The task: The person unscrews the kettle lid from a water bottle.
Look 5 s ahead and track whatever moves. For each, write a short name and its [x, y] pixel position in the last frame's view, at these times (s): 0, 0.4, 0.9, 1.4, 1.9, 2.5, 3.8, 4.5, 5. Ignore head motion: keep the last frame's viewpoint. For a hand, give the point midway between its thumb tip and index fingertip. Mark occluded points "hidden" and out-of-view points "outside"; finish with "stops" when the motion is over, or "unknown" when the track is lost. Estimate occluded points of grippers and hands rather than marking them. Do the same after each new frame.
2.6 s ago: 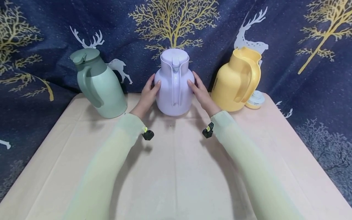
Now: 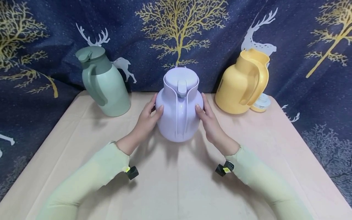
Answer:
lavender kettle: [179, 111] [179, 116] stops
lavender kettle lid: [181, 79] [182, 84] stops
left hand: [158, 100] [158, 107] [159, 109] [164, 111] [186, 129] [191, 132] stops
right hand: [199, 99] [200, 104] [201, 106] [201, 107] [201, 107] [201, 107] [190, 85] [186, 87] [185, 88]

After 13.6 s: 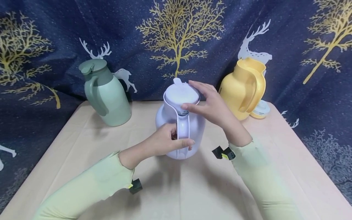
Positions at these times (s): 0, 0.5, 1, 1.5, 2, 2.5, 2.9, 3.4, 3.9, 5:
right hand: [186, 93] [185, 94] [183, 92] [185, 87] [184, 93] [183, 92] [182, 91] [187, 81] [188, 92] [183, 92]

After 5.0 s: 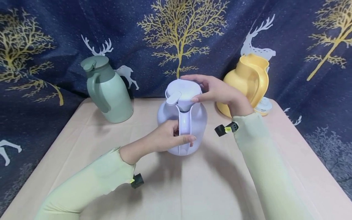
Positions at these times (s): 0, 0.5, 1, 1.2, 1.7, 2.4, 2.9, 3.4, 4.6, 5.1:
right hand: [185, 89] [185, 80] [188, 89] [189, 89] [187, 88] [192, 80] [191, 94] [195, 91] [189, 90] [189, 89]

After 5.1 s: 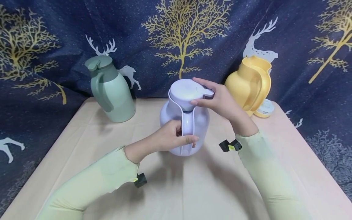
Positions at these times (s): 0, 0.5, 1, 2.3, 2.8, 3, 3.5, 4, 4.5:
right hand: [192, 90] [190, 88] [192, 82] [188, 88] [198, 95] [195, 95] [193, 92] [191, 88] [197, 89]

